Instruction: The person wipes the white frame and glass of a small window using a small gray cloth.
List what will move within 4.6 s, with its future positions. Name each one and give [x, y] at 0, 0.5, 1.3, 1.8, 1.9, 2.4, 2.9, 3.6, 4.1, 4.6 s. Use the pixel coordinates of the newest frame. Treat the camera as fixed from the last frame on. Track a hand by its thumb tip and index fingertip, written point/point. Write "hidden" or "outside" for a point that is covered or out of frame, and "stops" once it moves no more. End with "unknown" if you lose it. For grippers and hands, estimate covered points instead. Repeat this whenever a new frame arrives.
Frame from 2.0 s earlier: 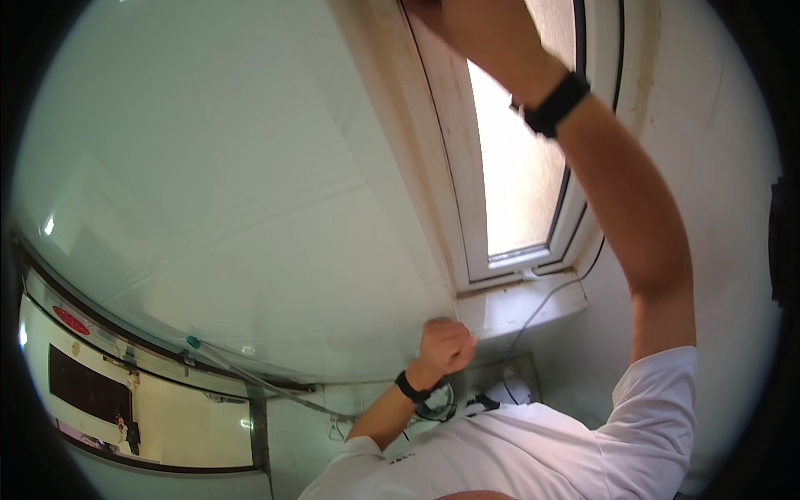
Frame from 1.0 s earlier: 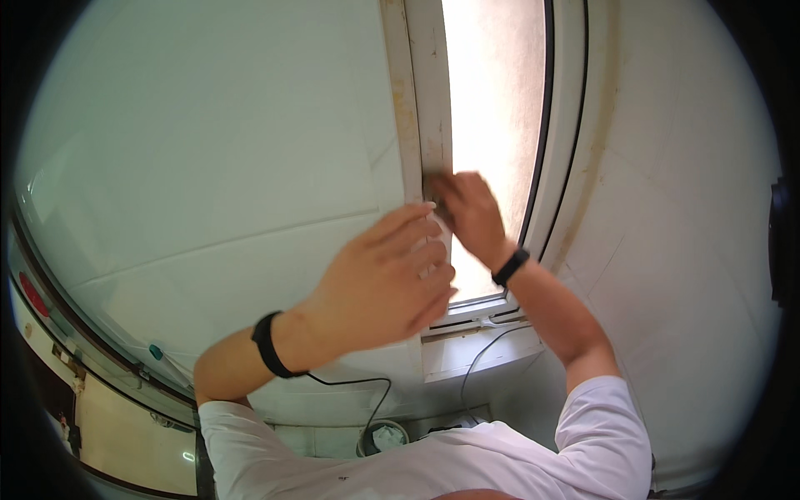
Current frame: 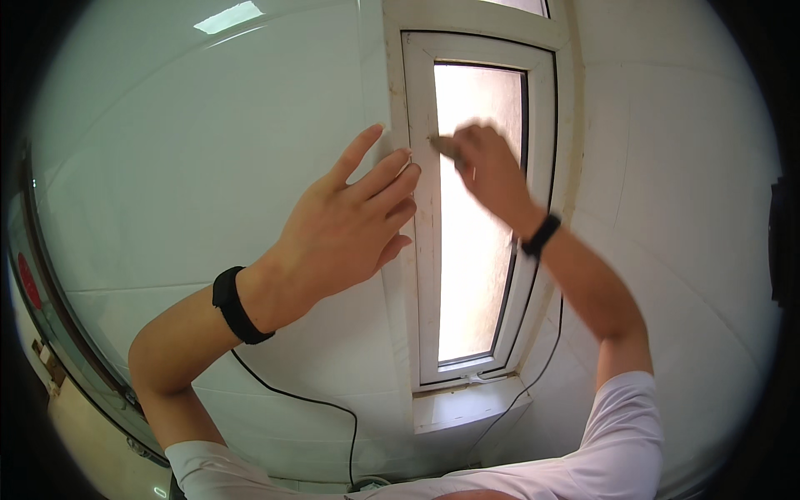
small gray cloth: [446, 147] [427, 99] [430, 176] [433, 117] [430, 195] [436, 172] [443, 147] [436, 236] [424, 226] hidden
left hand: [400, 237]/[391, 215] [401, 237]/[396, 221] [403, 241]/[396, 224] [401, 246]/[405, 221] [391, 247]/[395, 223] [387, 307]/[383, 284] [400, 349]/[397, 333] [400, 365]/[399, 344] [404, 379]/[403, 361] [430, 409]/[434, 394]
right hand: [461, 154]/[447, 140] [437, 109]/[432, 96] [437, 182]/[434, 169] [433, 125]/[434, 107] [436, 203]/[429, 182] [411, 41]/[409, 29] [449, 155]/[436, 131] [442, 246]/[432, 222] [430, 233]/[421, 211] [433, 109]/[435, 100]

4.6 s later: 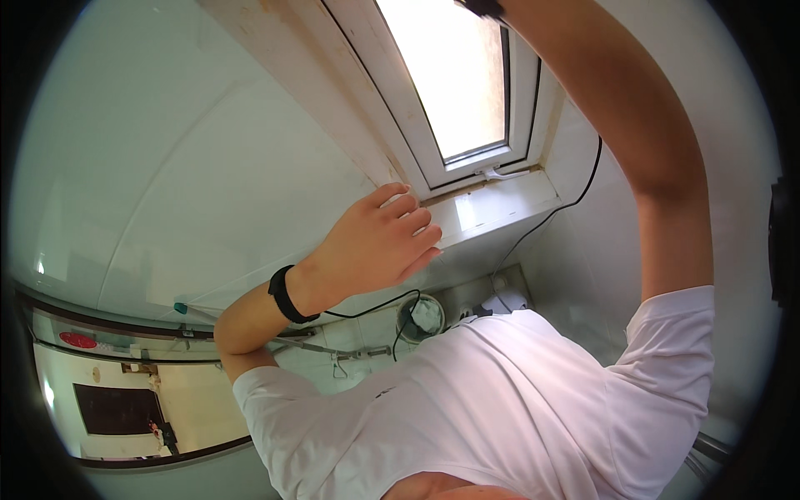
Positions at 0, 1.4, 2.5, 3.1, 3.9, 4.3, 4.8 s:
small gray cloth: hidden [451, 190] [528, 186] [506, 184] [500, 189] stops
left hand: [426, 251]/[426, 234] [435, 258]/[435, 256] [404, 137]/[431, 147] [396, 134]/[419, 151] [395, 131]/[417, 149] [395, 129]/[418, 146] [396, 135]/[418, 150]
right hand: outside [453, 199]/[449, 189] [540, 186]/[525, 177] [518, 180]/[503, 175] [511, 183]/[496, 178] stops

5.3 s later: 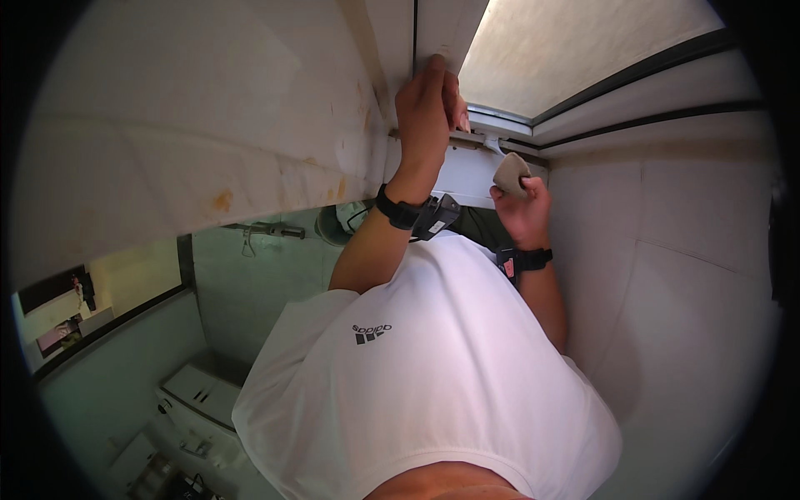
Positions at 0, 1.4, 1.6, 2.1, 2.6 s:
small gray cloth: [511, 174] [508, 176] [508, 175] [509, 151] [533, 97]
left hand: [437, 58]/[452, 93] [447, 50]/[462, 87] [449, 53]/[463, 91] [443, 74]/[458, 111] [447, 109]/[460, 115]
right hand: [526, 178]/[513, 160] [523, 179]/[511, 161] [524, 178]/[511, 161] [529, 156]/[512, 135] [541, 100]/[532, 66]

